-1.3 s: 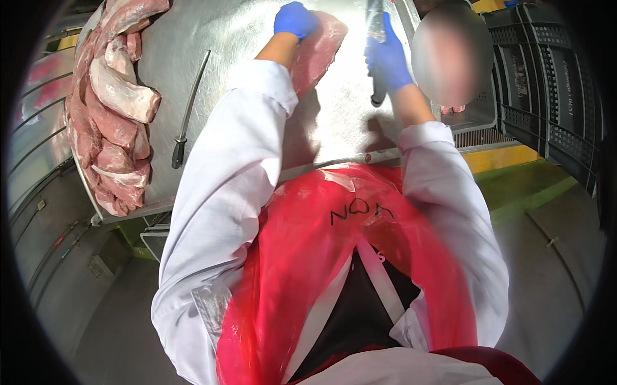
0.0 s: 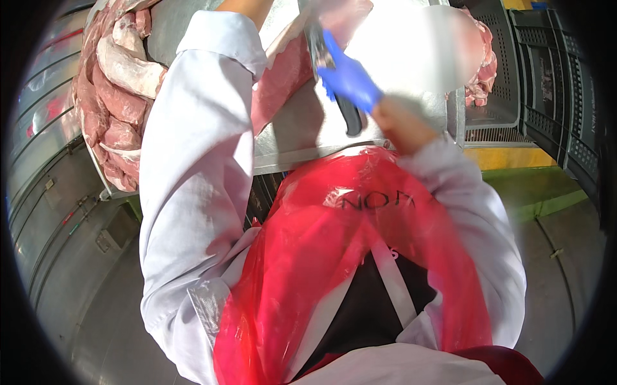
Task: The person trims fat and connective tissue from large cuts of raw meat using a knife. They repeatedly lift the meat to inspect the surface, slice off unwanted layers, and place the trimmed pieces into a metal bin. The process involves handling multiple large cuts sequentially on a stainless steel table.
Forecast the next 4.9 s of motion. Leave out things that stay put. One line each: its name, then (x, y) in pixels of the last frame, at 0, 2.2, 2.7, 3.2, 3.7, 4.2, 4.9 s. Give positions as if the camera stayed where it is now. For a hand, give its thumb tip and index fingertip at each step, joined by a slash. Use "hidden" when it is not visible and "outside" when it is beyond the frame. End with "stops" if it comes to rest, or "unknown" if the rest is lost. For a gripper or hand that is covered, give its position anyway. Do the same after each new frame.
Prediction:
large black-handled knife: (326, 65) (261, 136) (250, 126) (342, 146) (355, 100) (363, 125) (439, 76)
pink pork loin: (294, 63) (287, 49) stops
long strip of meat and fat: hidden hidden (136, 89) (364, 11) (363, 69) (373, 68) (371, 71)
right hand: (320, 66)/(326, 33) (258, 129)/(245, 103) (244, 137)/(234, 105) (362, 162)/(335, 131) (379, 124)/(366, 93) (384, 137)/(360, 113) (435, 95)/(450, 65)

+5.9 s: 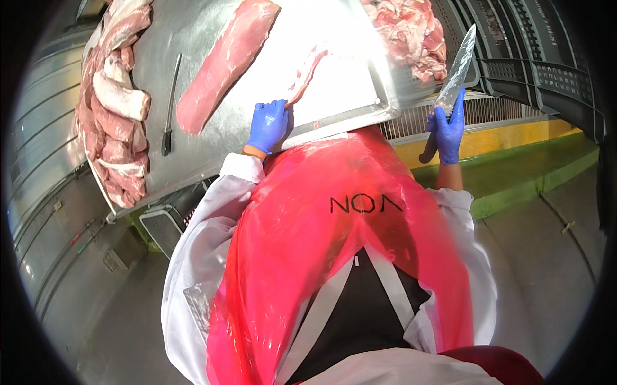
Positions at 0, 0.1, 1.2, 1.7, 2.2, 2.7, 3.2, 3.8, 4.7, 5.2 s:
large black-handled knife: (449, 94) (442, 88) (309, 66) (348, 72) (464, 128) (329, 27) (251, 26) outside outside outside
pink pork loin: (227, 65) (227, 65) (227, 65) (227, 65) (227, 65) (227, 65) (223, 73) (225, 56) (231, 80) (215, 81)
long strip of meat and fat: (308, 73) (306, 79) (300, 71) outside hidden hidden hidden hidden hidden hidden
small scrap of fat: hidden hidden hidden (317, 61) (316, 58) (166, 173) (171, 233) hidden hidden hidden
left hand: (288, 111)/(286, 105) (283, 119)/(281, 113) (282, 83)/(282, 87) outside (327, 74)/(327, 65) (172, 167)/(172, 167) (176, 229)/(170, 233) (248, 77)/(221, 56) (223, 128)/(208, 118) (196, 121)/(188, 114)
right hand: (437, 107)/(458, 87) (431, 107)/(451, 84) (343, 81)/(315, 63) (365, 98)/(359, 68) (453, 137)/(478, 123) (334, 47)/(338, 20) (250, 35)/(251, 25) (261, 7)/outside (253, 2)/outside (256, 7)/outside

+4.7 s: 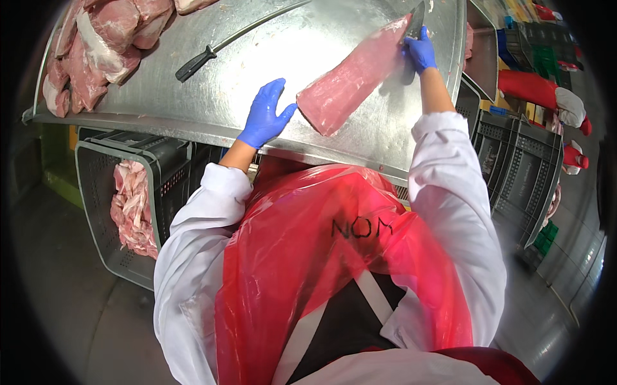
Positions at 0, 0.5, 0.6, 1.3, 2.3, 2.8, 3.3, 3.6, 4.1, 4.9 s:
large black-handled knife: (415, 29) (411, 44) (412, 48) (409, 45) (389, 62) (373, 110) (404, 108) (409, 113) (390, 89) (348, 118)
fatty meat trimming: hidden hidden hidden hidden (408, 21) (418, 44) (163, 143) (97, 205) hidden hidden
left hand: (295, 107)/(283, 82) (273, 74)/(266, 59) (286, 57)/(279, 44) (374, 25)/(369, 29) (412, 17)/(407, 20) (461, 26)/(448, 33) unknown
right hand: (402, 39)/(416, 24) (406, 48)/(414, 30) (406, 51)/(415, 34) (402, 55)/(420, 38) (386, 56)/(395, 35) (370, 110)/(375, 85) (402, 123)/(412, 94) (407, 124)/(416, 97) (384, 98)/(398, 73) (355, 127)/(348, 97)

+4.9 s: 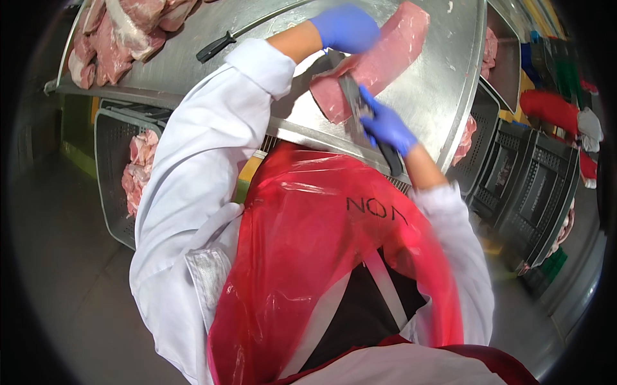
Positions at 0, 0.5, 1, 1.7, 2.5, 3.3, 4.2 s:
large black-handled knife: (359, 108) (346, 135) (397, 32) (408, 151) (444, 179) (414, 108) (411, 97)
pink pork loin: (376, 64) (376, 64) (376, 64) (376, 64) (386, 35) hidden hidden
thin pink meat strip: (349, 62) (193, 134) hidden hidden hidden hidden hidden
left hand: (365, 43)/(359, 40) (146, 158)/(138, 140) (298, 109)/(280, 78) (296, 33)/(289, 36) (382, 42)/(368, 12) (516, 59)/(513, 42) (415, 170)/(418, 167)
right hand: (365, 117)/(361, 88) (360, 144)/(346, 111) (398, 43)/(399, 20) (407, 166)/(409, 140) (428, 191)/(445, 175) (405, 124)/(419, 110) (448, 265)/(457, 265)

